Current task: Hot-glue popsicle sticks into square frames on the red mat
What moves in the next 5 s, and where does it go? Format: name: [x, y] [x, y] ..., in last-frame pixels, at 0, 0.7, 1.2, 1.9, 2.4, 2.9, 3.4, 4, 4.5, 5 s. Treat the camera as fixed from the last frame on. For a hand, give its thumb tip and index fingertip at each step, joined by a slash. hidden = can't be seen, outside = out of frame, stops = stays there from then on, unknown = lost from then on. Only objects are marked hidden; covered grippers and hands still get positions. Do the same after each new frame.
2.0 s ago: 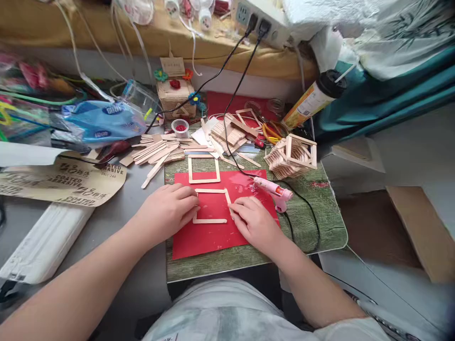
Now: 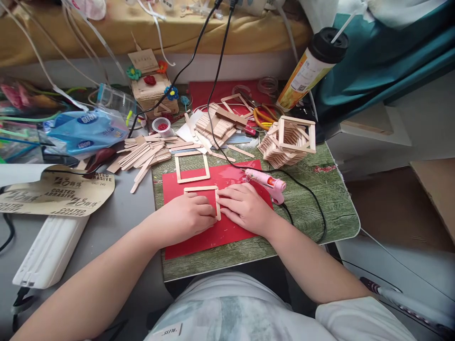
pink hot glue gun: [268, 182] [268, 182] [268, 182] [267, 182] [261, 191] [244, 197] [242, 198] [240, 197] [240, 199] [238, 200]
right hand: [223, 208]/[215, 204] [223, 208]/[215, 204] [264, 221]/[265, 212] [268, 193]/[268, 189] [256, 204]/[255, 192] [240, 205]/[236, 200] [235, 205]/[236, 204] [234, 205]/[231, 200] [234, 206]/[238, 209] [234, 206]/[241, 211]

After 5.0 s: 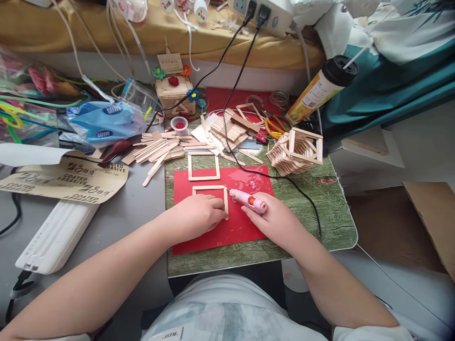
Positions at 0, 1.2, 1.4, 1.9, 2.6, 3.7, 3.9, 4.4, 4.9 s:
pink hot glue gun: [250, 201] [256, 226] [256, 226] [257, 227] [275, 195] [280, 187] stops
right hand: [245, 206]/[251, 212] [252, 233]/[260, 236] [251, 232]/[261, 236] [252, 232]/[263, 235] [267, 201]/[269, 201] [237, 208]/[222, 203] [237, 208]/[222, 203] [237, 208]/[223, 204] [236, 212]/[229, 213]

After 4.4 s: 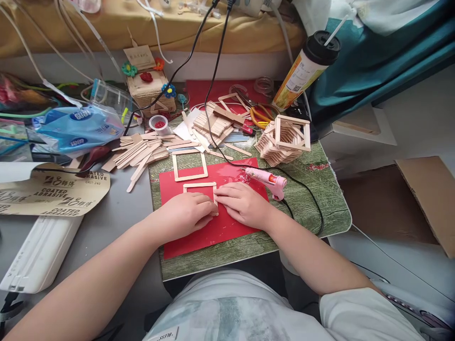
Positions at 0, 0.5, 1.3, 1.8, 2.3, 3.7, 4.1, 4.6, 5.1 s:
square popsicle stick frame: [200, 199] [200, 199] [201, 198] [201, 199] [200, 199] hidden [204, 202] [208, 187] [211, 180]
right hand: [226, 205]/[212, 202] [225, 210]/[219, 211] [225, 209]/[219, 211] [225, 207]/[214, 201] [224, 207]/[213, 202] [229, 195]/[221, 194] [230, 194]/[223, 192] [224, 186]/[223, 178] [227, 187]/[227, 183]

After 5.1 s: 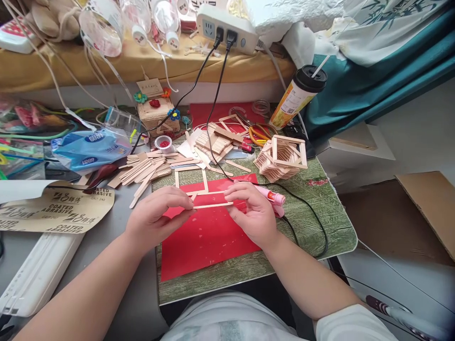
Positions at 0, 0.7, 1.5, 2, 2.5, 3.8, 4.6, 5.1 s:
left hand: [189, 212]/[192, 209] [189, 209]/[190, 203] [183, 196]/[174, 194] [189, 200]/[190, 197] [190, 204]/[195, 202] [191, 213]/[192, 211] stops
right hand: [227, 206]/[226, 202] [228, 208]/[230, 203] [234, 204]/[234, 198] [235, 208]/[238, 206] [235, 210]/[236, 208] [229, 213]/[230, 211] stops

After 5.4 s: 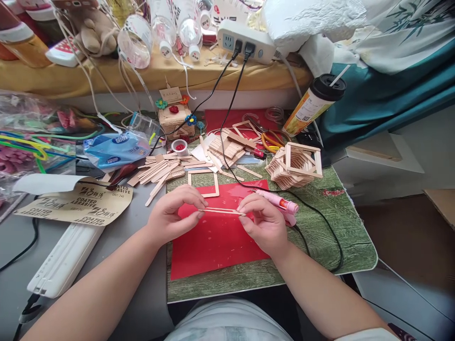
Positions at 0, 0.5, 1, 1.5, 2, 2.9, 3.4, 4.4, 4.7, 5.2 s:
square popsicle stick frame: [221, 210] [221, 215] [217, 199] [216, 196] [198, 177] [201, 186] stops
left hand: [203, 216]/[203, 212] [208, 215]/[206, 195] [199, 191]/[194, 194] [199, 192]/[193, 194] [186, 177]/[182, 174] [190, 185]/[184, 185] [200, 199]/[201, 195] stops
right hand: [240, 217]/[242, 215] [240, 210]/[244, 207] [234, 211]/[238, 213] [233, 208]/[237, 211] [224, 220]/[227, 213] [218, 233]/[221, 235] stops

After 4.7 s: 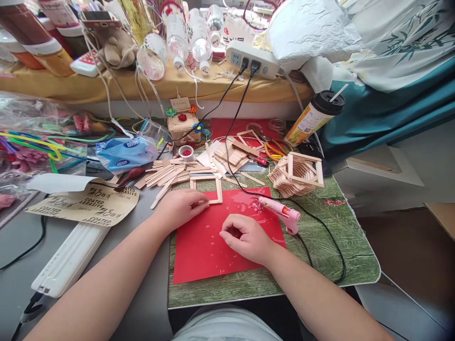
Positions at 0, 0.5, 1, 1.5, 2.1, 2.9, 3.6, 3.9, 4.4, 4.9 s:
wooden popsicle stick: hidden hidden hidden hidden [173, 176] [204, 219] [212, 235] [213, 231] [214, 230] [216, 233]
left hand: [206, 204]/[205, 204] [207, 204]/[206, 201] [207, 207]/[205, 207] [206, 202]/[204, 202] [177, 180]/[174, 177] [208, 210]/[205, 216] [186, 203]/[178, 211] [160, 198]/[153, 202] [161, 191]/[158, 192] [214, 167]/[217, 168]
right hand: [223, 234]/[225, 237] [222, 235]/[225, 237] [222, 235]/[225, 238] [222, 236]/[225, 238] [222, 236]/[225, 241] [223, 232]/[227, 235] [216, 234]/[215, 234] stops

